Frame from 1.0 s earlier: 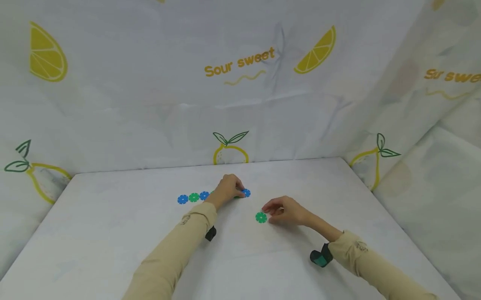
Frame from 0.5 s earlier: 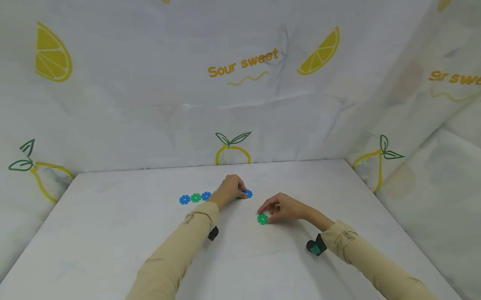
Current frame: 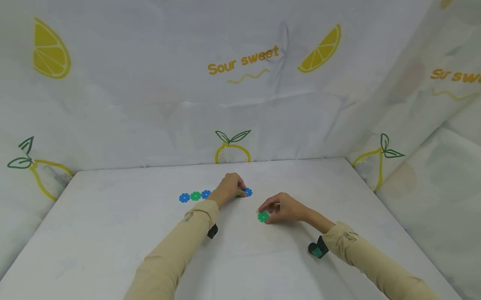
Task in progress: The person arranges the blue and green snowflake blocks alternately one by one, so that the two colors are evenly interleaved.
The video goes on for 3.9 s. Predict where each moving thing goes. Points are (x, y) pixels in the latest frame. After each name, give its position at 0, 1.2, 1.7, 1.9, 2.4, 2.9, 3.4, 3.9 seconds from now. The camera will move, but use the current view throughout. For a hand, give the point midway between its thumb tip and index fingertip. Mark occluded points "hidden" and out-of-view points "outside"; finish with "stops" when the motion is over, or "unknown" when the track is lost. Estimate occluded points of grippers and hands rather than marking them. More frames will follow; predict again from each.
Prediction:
green snowflake block: (264, 217) (266, 197) (261, 192) (260, 191) stops
right hand: (268, 218) (273, 197) (267, 191) stops

